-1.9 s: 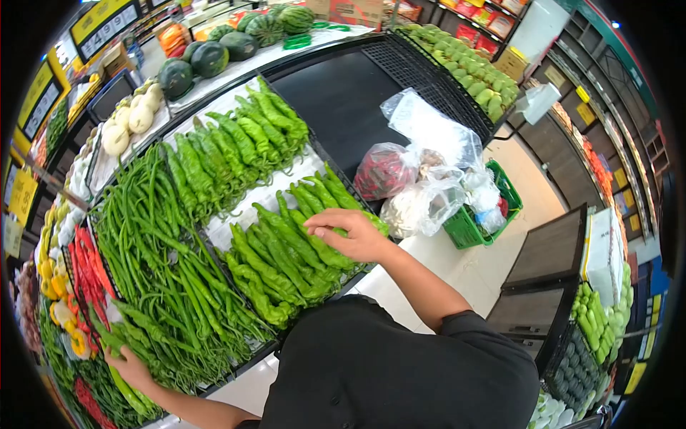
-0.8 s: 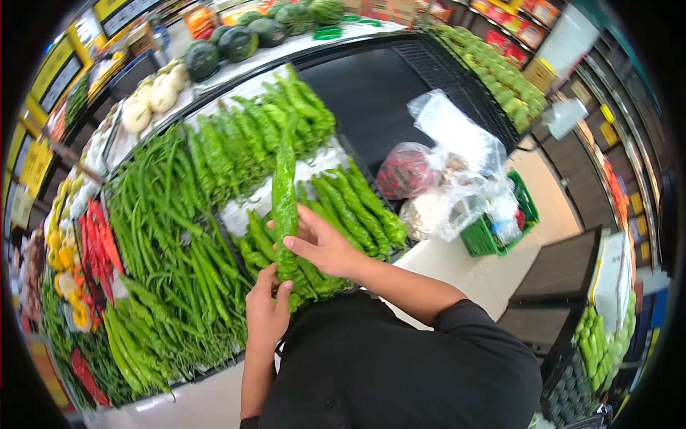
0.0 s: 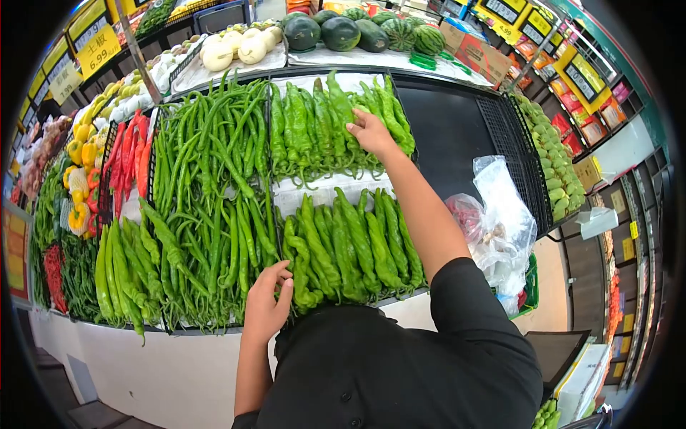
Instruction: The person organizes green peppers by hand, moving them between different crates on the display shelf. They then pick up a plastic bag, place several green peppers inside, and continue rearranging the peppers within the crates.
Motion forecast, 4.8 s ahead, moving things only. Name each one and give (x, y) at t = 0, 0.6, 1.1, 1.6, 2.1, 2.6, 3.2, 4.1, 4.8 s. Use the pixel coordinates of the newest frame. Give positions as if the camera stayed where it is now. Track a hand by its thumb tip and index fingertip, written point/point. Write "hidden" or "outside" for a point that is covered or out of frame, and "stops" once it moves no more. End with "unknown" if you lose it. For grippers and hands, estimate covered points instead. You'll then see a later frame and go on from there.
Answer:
long wrinkled green pepper: (167, 240) (167, 240) (167, 240) (156, 223) (285, 163) (393, 116) (386, 132) (348, 231) (354, 241)
left hand: (290, 282)/(286, 263) (286, 281)/(283, 263) (151, 278)/(147, 272) (171, 241)/(149, 228) (294, 236)/(277, 197) (332, 273)/(322, 232) (285, 279)/(280, 256) (329, 299)/(329, 281) (138, 291)/(128, 287)
right hand: (346, 125)/(355, 109) (344, 127)/(351, 116) (344, 128)/(353, 114) (406, 189)/(404, 175) (335, 242)/(334, 206) (392, 130)/(388, 124) (388, 147)/(385, 134) (354, 258)/(363, 231) (360, 258)/(370, 223)

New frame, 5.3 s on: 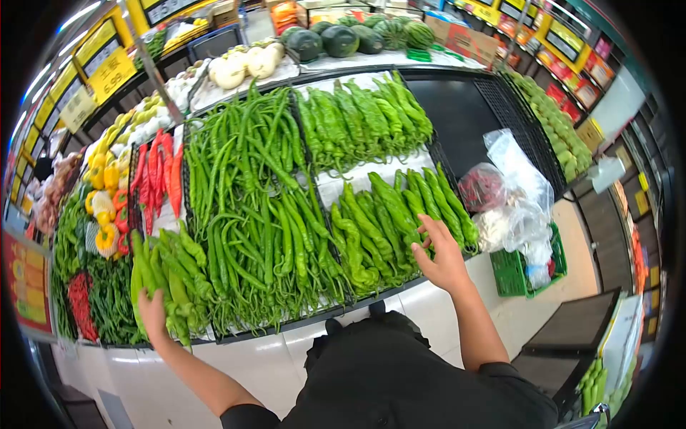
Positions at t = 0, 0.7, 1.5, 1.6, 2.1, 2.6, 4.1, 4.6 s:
thick light green pepper: (146, 270) (394, 217) (403, 112) (403, 116) (398, 214) (399, 213) (404, 210) (404, 210)
slender curved green pepper: hidden hidden hidden hidden hidden hidden (171, 260) (162, 280)
left hand: (157, 291)/(146, 286) (425, 252)/(407, 232) (395, 296)/(385, 281) (390, 301)/(379, 287) (418, 277)/(413, 266) (414, 285)/(411, 274) (186, 280)/(177, 283) (157, 293)/(157, 286)
right hand: (416, 248)/(422, 217) (430, 278)/(427, 237) (433, 131)/(428, 109) (435, 139)/(429, 117) (434, 237)/(427, 210) (436, 242)/(432, 218) (411, 241)/(408, 217) (404, 242)/(400, 219)

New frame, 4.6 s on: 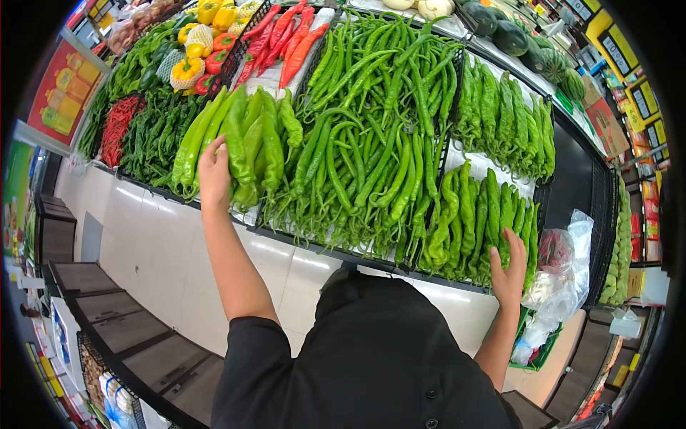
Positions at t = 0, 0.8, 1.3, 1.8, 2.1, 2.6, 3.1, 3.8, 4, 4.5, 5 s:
slender curved green pepper: (235, 137) (489, 213) (559, 231) (518, 220) stops
large wrinkled green pepper: (272, 145) (272, 145) (272, 145) (272, 145) (272, 145) (272, 145) (272, 145) (281, 145) (440, 193) (450, 216) (458, 217)
left hand: (223, 148)/(225, 141) (261, 149)/(253, 140) (245, 140)/(237, 131) (268, 148)/(261, 135) (243, 162)/(239, 150) (238, 168)/(225, 162) (220, 155)/(208, 157) (289, 142)/(274, 123) (468, 195)/(454, 186) (468, 211)/(458, 198) (468, 224)/(464, 206)
right hand: (497, 252)/(508, 230) (485, 244)/(480, 230) (555, 250)/(551, 247) (514, 252)/(525, 235) (514, 257)/(523, 239) (516, 258)/(523, 242) (521, 263)/(527, 249) (519, 266)/(527, 250) (520, 267)/(527, 251) (520, 278)/(529, 262) (519, 281)/(528, 263)

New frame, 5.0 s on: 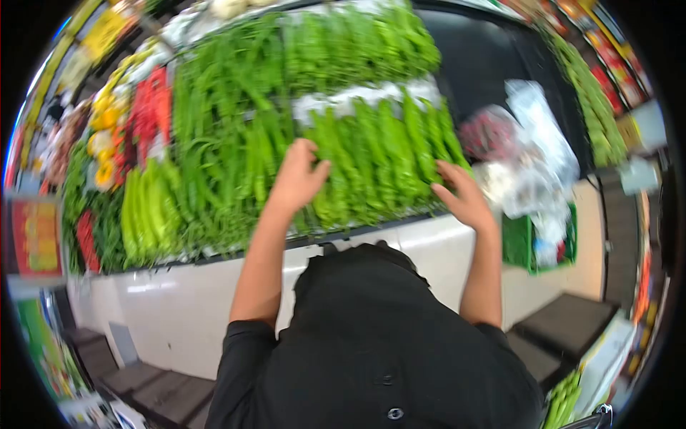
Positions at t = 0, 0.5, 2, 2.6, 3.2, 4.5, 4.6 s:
long pointed green pepper: hidden (160, 190) (440, 139) (443, 140) (426, 134) (408, 131) (410, 132)
small wrinkled green pepper: (172, 174) (172, 174) (165, 163) (155, 146) (312, 170) (302, 168) (300, 162)
left hand: (326, 165)/(312, 151) (166, 207)/(157, 207) (171, 164)/(154, 164) (163, 160)/(148, 144) (319, 187)/(305, 157) (313, 186)/(299, 149) (314, 183)/(299, 144)
right hand: (437, 189)/(441, 163) (431, 179)/(431, 152) (423, 163)/(425, 149) (427, 161)/(433, 144) (415, 163)/(421, 139) (421, 168)/(428, 141) (421, 169)/(429, 141)

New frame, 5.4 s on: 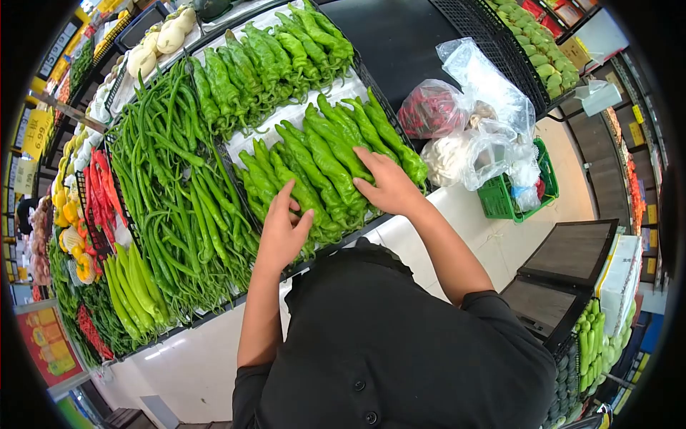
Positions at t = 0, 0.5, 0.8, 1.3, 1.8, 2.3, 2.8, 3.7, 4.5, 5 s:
small wrinkled green pepper: (297, 190) (293, 189) (288, 190) (277, 182) (277, 182) hidden hidden hidden hidden hidden
bunch of thin dark green chili peppers: hidden hidden hidden hidden hidden hidden hidden (152, 260) (134, 266) (137, 273)
left hand: (310, 213)/(292, 184) (307, 206)/(287, 177) (306, 208)/(295, 178) (329, 205)/(310, 175) (263, 250)/(251, 227) (199, 348)/(192, 340) (185, 354)/(180, 347) (151, 286)/(145, 282) (137, 271)/(140, 262) (147, 287)/(143, 270)
right hand: (359, 182)/(359, 150) (363, 182)/(364, 152) (367, 186)/(367, 153) (369, 185)/(363, 152) (404, 207)/(405, 160) (258, 342)/(246, 306) (249, 301)/(243, 262) (223, 251)/(213, 214) (184, 260)/(174, 229) (157, 282)/(149, 250)

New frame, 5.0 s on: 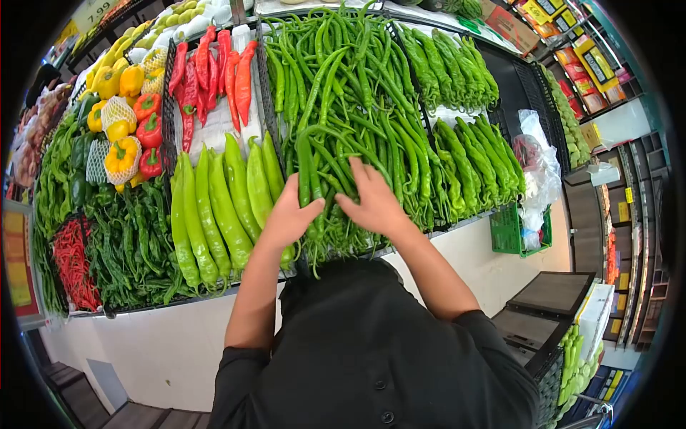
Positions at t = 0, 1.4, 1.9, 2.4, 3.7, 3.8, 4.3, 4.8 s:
bunch of thin dark green chili peppers: (309, 175) (308, 207) (271, 165) (230, 157) (250, 209) (248, 207) (257, 195) (260, 195)
left hand: (321, 198)/(313, 176) (320, 240)/(319, 228) (287, 199)/(283, 183) (248, 192)/(244, 180) (264, 223)/(263, 189) (260, 223)/(260, 190) (272, 209)/(275, 182) (272, 204)/(280, 188)
right hand: (339, 197)/(356, 154) (323, 133)/(346, 108) (317, 89)/(335, 66) (321, 72)/(338, 50) (288, 268)/(278, 229) (288, 263)/(279, 227) (291, 250)/(280, 220) (285, 250)/(275, 204)

